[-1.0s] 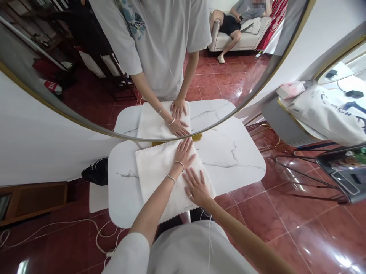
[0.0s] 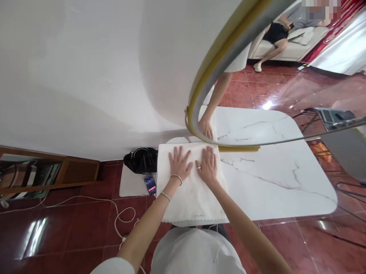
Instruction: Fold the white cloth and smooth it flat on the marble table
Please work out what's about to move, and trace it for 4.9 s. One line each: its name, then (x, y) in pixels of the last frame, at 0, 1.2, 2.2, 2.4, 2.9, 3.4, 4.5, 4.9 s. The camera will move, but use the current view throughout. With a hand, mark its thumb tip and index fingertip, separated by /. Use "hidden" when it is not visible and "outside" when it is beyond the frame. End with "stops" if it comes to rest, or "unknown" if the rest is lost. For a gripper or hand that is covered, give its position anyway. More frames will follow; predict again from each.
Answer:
white cloth: (190, 183) (195, 165) (194, 197) (209, 192) (204, 184) (189, 186) (235, 185) (320, 205)
left hand: (191, 163)/(189, 151) (193, 154)/(188, 142) (188, 209)/(186, 193) (202, 201)/(201, 185) (198, 188)/(198, 174) (181, 192)/(180, 178) (223, 178)/(230, 181) outside
right hand: (197, 161)/(203, 149) (193, 146)/(196, 137) (192, 209)/(188, 194) (206, 200)/(204, 186) (201, 187)/(201, 174) (185, 191)/(183, 178) (226, 195)/(223, 184) (307, 185)/(290, 168)

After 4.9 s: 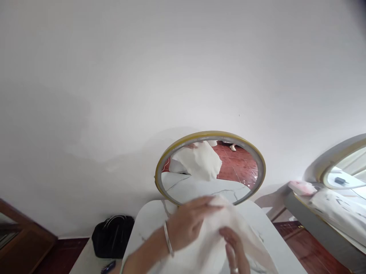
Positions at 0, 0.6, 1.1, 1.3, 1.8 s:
white cloth: (216, 240) (214, 163) (204, 161) (194, 171) (211, 161)
left hand: (206, 215)/(226, 209) (213, 139)/(210, 130) (180, 146)/(182, 137) (160, 163)/(160, 154) (205, 136)/(205, 132)
right hand: (228, 236)/(223, 224) (225, 155)/(239, 145) (199, 150)/(205, 135) (177, 163)/(173, 151) (215, 147)/(231, 136)

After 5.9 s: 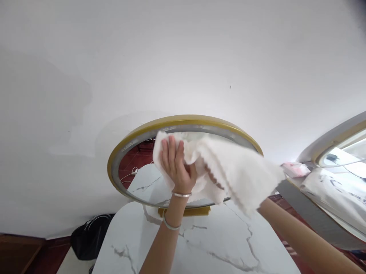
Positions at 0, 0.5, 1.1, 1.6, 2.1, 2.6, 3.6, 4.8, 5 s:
white cloth: (214, 169) (198, 205) (242, 182) (225, 242) outside outside outside outside outside
left hand: (192, 160)/(181, 141) (170, 204)/(163, 200) (253, 171)/(257, 169) (200, 257)/(211, 254) outside outside outside outside (210, 234)/(213, 227)

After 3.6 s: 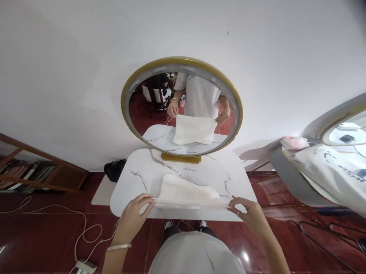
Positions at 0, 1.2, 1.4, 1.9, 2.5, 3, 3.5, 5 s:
white cloth: (189, 193) (243, 219) (224, 193) (219, 187) (214, 181) (214, 180) (220, 173) (223, 178)
left hand: (153, 202)/(155, 205) (191, 185)/(189, 185) (193, 167)/(196, 164) (198, 172)/(199, 165) (205, 160)/(201, 155) (207, 158)/(202, 158) (221, 154)/(222, 149) (218, 192)/(216, 178)
right hand: (228, 207)/(229, 209) (290, 182)/(289, 180) (249, 159)/(251, 161) (228, 165)/(226, 159) (214, 160)/(216, 154) (217, 163)/(219, 155) (223, 156)/(223, 150) (230, 178)/(231, 169)

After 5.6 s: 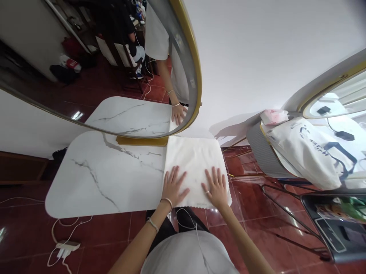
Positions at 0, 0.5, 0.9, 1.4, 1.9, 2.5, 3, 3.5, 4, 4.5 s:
white cloth: (195, 172) (191, 176) (185, 177) (145, 179) (156, 178) (121, 177) (129, 179) (109, 178) (107, 168) (103, 166)
left hand: (187, 187)/(186, 172) (178, 165)/(180, 155) (171, 154)/(164, 141) (135, 155)/(131, 143) (177, 159)/(176, 146) (148, 158)/(152, 147) (155, 166)/(156, 150) (131, 160)/(131, 147) (109, 150)/(107, 140) (101, 152)/(96, 142)
right hand: (203, 181)/(206, 168) (199, 186)/(202, 173) (192, 187)/(193, 174) (155, 189)/(157, 174) (163, 188)/(166, 174) (130, 190)/(133, 175) (136, 192)/(136, 178) (119, 185)/(119, 171) (114, 153)/(117, 140) (104, 150)/(104, 140)

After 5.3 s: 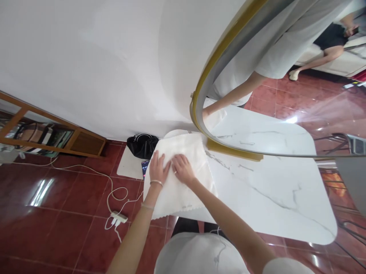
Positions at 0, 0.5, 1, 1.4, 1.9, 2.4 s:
white cloth: (180, 175) (208, 196) (219, 195) (235, 201) outside outside
left hand: (169, 162)/(165, 154) (194, 196)/(193, 182) (201, 170)/(200, 166) (229, 192)/(245, 194) unknown
right hand: (173, 167)/(172, 159) (200, 207)/(199, 192) (208, 204)/(209, 191) (211, 199)/(223, 190) unknown

